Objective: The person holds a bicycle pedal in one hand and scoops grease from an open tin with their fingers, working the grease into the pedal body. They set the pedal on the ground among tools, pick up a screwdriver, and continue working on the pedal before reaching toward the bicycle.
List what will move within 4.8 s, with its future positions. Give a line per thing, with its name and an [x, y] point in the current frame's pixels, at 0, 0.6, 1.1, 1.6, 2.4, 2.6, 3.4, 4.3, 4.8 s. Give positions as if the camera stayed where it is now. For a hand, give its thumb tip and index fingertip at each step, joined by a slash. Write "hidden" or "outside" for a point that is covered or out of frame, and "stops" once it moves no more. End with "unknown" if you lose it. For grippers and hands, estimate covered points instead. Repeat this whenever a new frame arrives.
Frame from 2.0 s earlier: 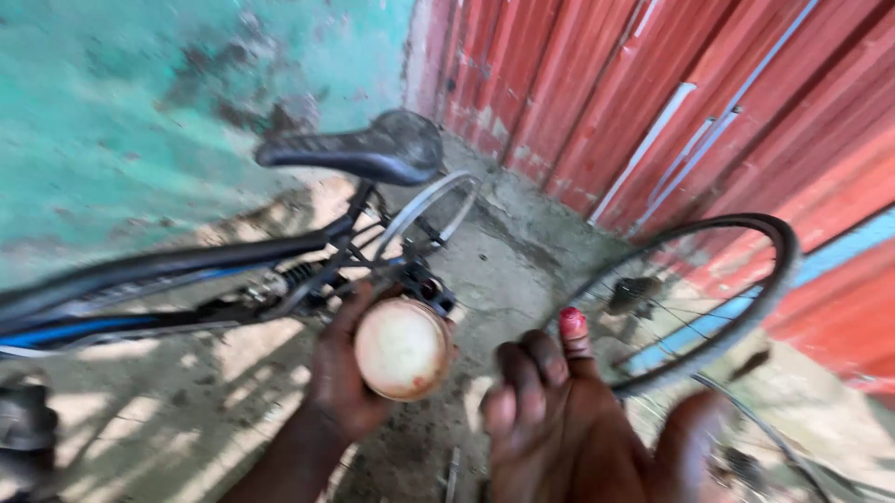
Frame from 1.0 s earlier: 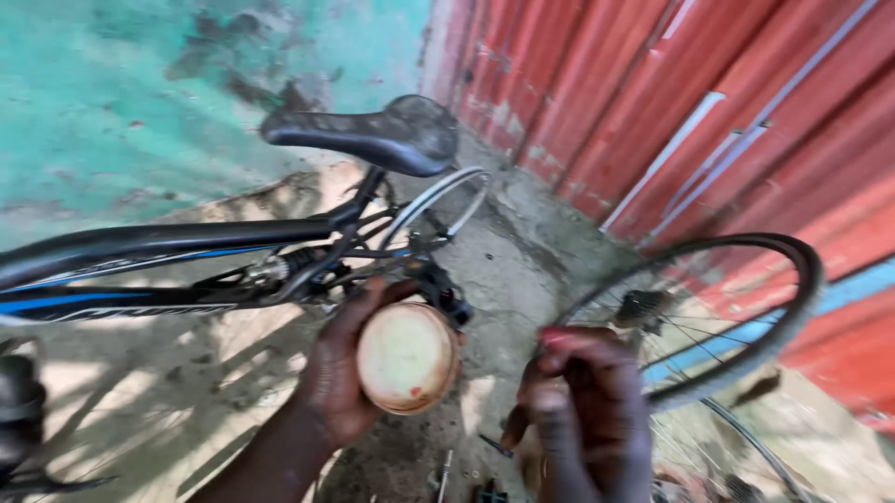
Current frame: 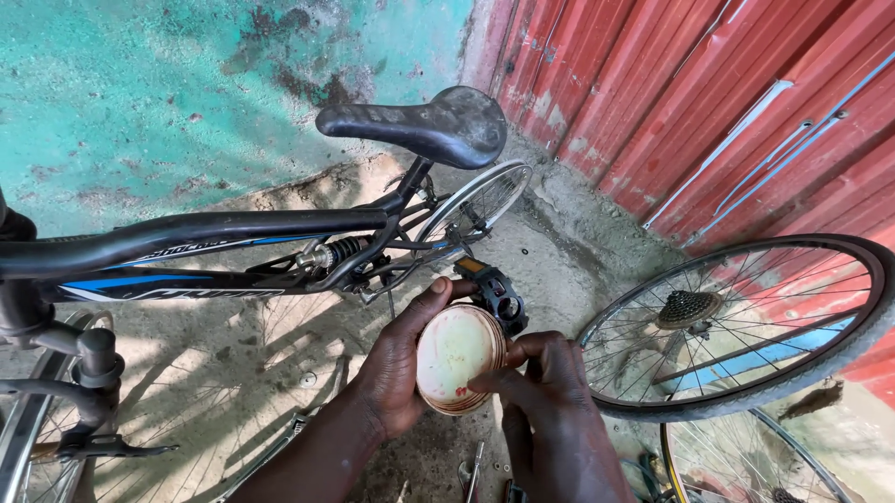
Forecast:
round cream jar lid: [459, 359] [457, 370] [461, 369] [470, 375] [466, 377] [468, 375] [454, 363] [469, 378] [488, 372]
black bicycle pedal: [494, 292] [507, 313] [503, 307] [512, 306] [503, 306] [505, 304] [494, 304] [512, 320] [562, 302]
left hand: [435, 285]/[473, 291] [437, 291]/[485, 305] [442, 295]/[485, 307] [455, 311]/[496, 311] [455, 313]/[493, 311] [459, 315]/[496, 310] [419, 287]/[464, 299] [428, 295]/[482, 312] [453, 285]/[525, 297]
right hand: [518, 409]/[477, 391] [560, 359]/[552, 330] [523, 374]/[520, 334] [505, 384]/[513, 354] [499, 381]/[512, 351] [499, 380]/[510, 356] [538, 367]/[543, 320] [505, 376]/[566, 288] [572, 344]/[635, 289]

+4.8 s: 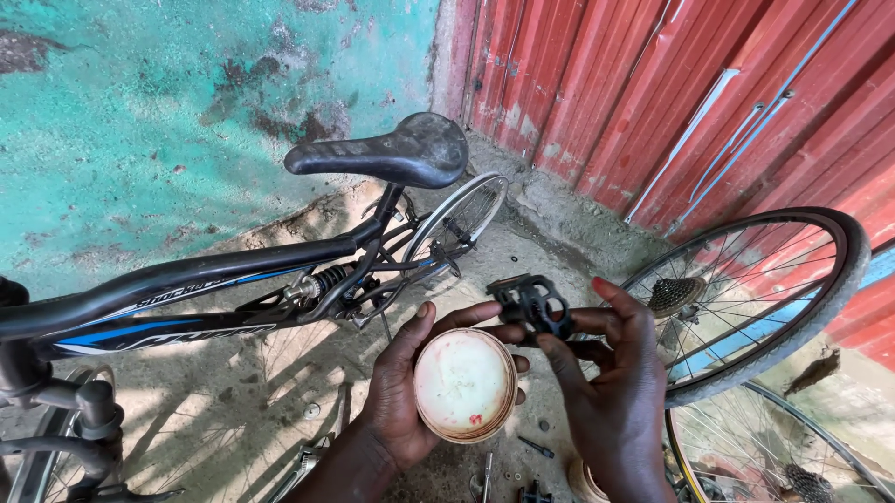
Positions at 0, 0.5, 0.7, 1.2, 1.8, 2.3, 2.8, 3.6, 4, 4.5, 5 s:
round cream jar lid: [464, 384] [433, 356] [416, 354] [418, 361] [481, 380] [474, 401] [400, 489] [429, 474] stops
black bicycle pedal: [531, 307] [591, 306] [608, 319] [588, 367] [590, 385] [606, 415] [562, 452] [475, 429] [398, 482] outside outside
left hand: [425, 305]/[497, 307] [394, 294]/[445, 304] [378, 292]/[428, 301] [387, 316]/[431, 316] [446, 343]/[456, 353] [443, 372]/[459, 370] [380, 472]/[389, 467] [451, 440]/[451, 410] outside/[401, 473] outside outside
right hand: [547, 347]/[598, 287] [613, 333]/[670, 285] [628, 337]/[686, 290] [604, 373]/[643, 317] [604, 387]/[632, 330] [625, 406]/[636, 351] [580, 445]/[579, 391] [489, 446]/[505, 401] outside/[476, 449] outside outside

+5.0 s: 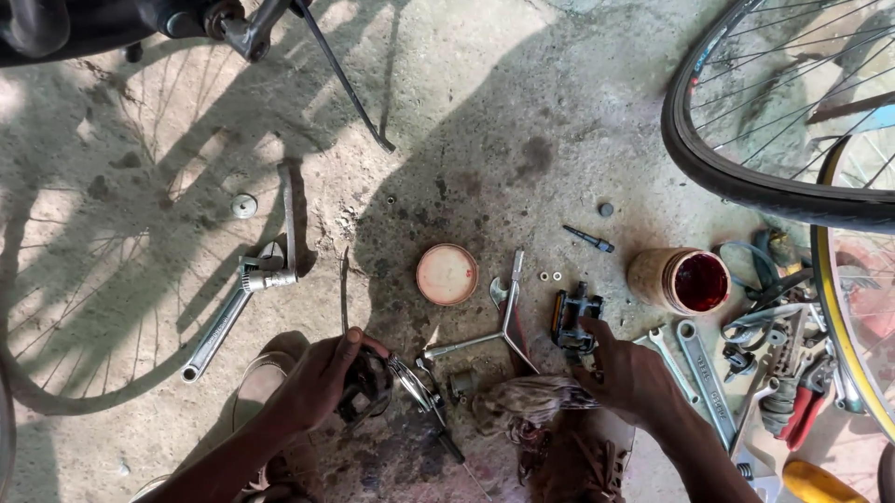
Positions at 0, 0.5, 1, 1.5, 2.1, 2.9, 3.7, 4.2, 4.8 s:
black bicycle pedal: [364, 386] [372, 372] [366, 357] [431, 382] [393, 357] [358, 334] hidden hidden hidden
stained purple rag: [529, 402] [545, 370] [530, 389] [518, 369] [501, 367] [521, 341] stops
left hand: [352, 334]/[388, 363] [356, 322]/[387, 345] [344, 309]/[374, 321] [435, 360]/[454, 329] [429, 363]/[440, 360] [354, 288]/[380, 305] [384, 405]/[392, 401] unknown
right hand: [578, 374]/[582, 319] [529, 397]/[518, 333] [537, 384]/[530, 337] [529, 368]/[516, 328] [516, 369]/[510, 319] [576, 342]/[593, 300] [472, 425]/[456, 388] [560, 355]/[577, 318] [598, 447]/[676, 285]

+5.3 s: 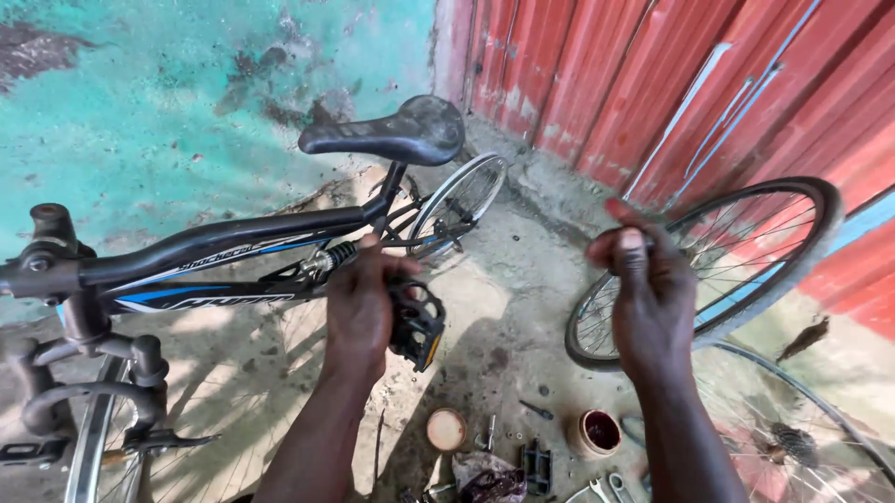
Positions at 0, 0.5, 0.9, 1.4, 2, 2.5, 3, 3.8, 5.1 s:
black bicycle pedal: [415, 324] [419, 313] [438, 325] [433, 373] [475, 375] [507, 380] [506, 380] [482, 369] [431, 284]
stained purple rag: [489, 479] [489, 479] [489, 479] [489, 479] [489, 479] [489, 479] [489, 479] outside hidden
black-handled screwdriver: hidden [623, 265] [625, 267] [671, 260] hidden hidden hidden hidden [559, 265]
left hand: [380, 248]/[420, 272] [359, 247]/[414, 283] [390, 257]/[439, 303] [395, 307]/[439, 354] [458, 304]/[482, 344] [496, 310]/[513, 354] [492, 311]/[511, 352] [471, 296]/[489, 336] [411, 288]/[429, 268]
right hand: [621, 240]/[601, 220] [606, 257]/[607, 237] [610, 256]/[612, 241] [655, 246]/[657, 237] [587, 417]/[581, 427] [584, 452]/[589, 446] [588, 451]/[590, 450] outside [591, 260]/[571, 257]

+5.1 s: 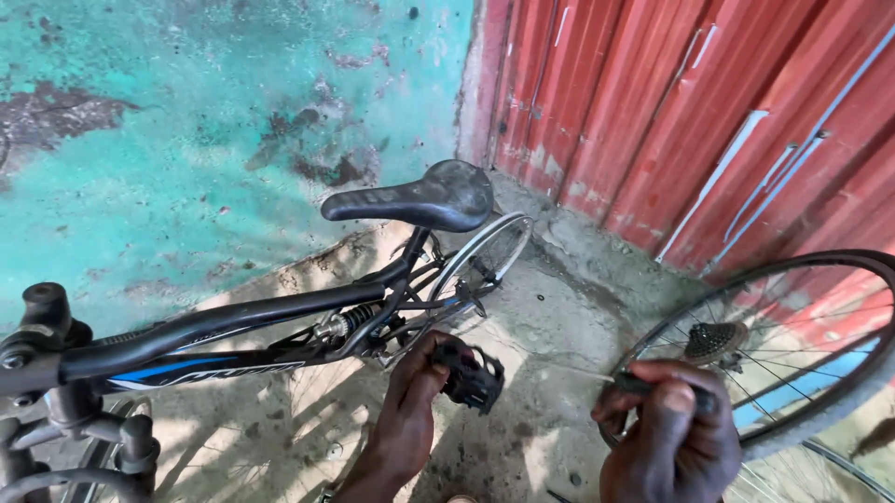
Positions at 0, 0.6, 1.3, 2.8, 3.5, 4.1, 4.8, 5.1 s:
black bicycle pedal: [468, 377] [467, 404] [459, 419] [464, 445] [463, 446] [465, 441] [465, 437] [462, 433]
black-handled screwdriver: [636, 384] [553, 482] [556, 471] [545, 454] [549, 436] [547, 418] [538, 417] [551, 414]
left hand: [444, 382]/[467, 357] [415, 353]/[463, 390] [410, 358]/[461, 405] [423, 367]/[475, 431] [422, 366]/[475, 432] [422, 362]/[476, 422] [421, 364]/[474, 424] [411, 363]/[476, 420]
right hand: [684, 386]/[652, 373] [544, 494]/[550, 480] [563, 475]/[559, 455] [559, 434]/[545, 439] [579, 415]/[553, 424] [582, 390]/[547, 401] [571, 391]/[535, 405] [586, 390]/[553, 402]

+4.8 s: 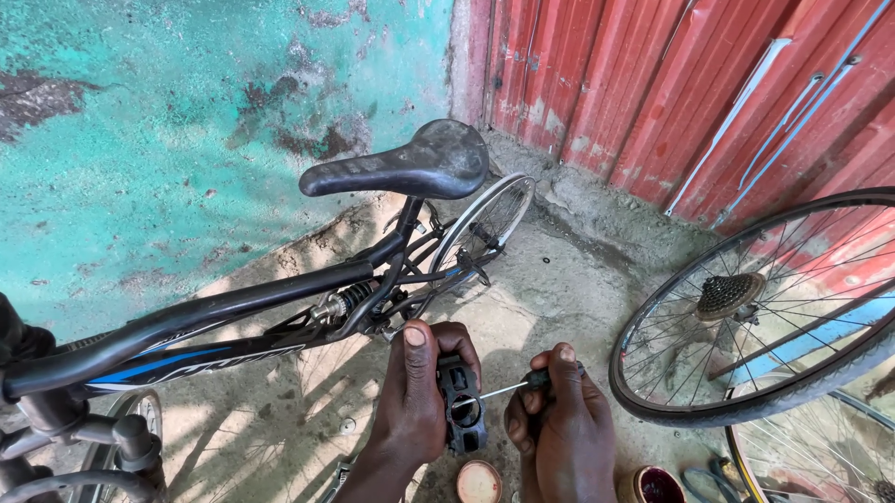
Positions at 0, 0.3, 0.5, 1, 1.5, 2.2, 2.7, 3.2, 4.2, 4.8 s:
black bicycle pedal: [461, 405] [458, 401] [438, 391] [432, 497] outside outside outside outside outside outside
black-handled screwdriver: [538, 377] [552, 374] [582, 368] [593, 418] outside outside outside outside outside outside
left hand: [408, 333]/[472, 390] [398, 332]/[473, 386] [401, 321]/[459, 370] [464, 453]/[470, 464] outside outside outside outside outside outside
right hand: [572, 349]/[536, 366] [588, 346]/[554, 361] [616, 349]/[589, 363] [610, 393]/[594, 406] outside outside outside outside outside outside

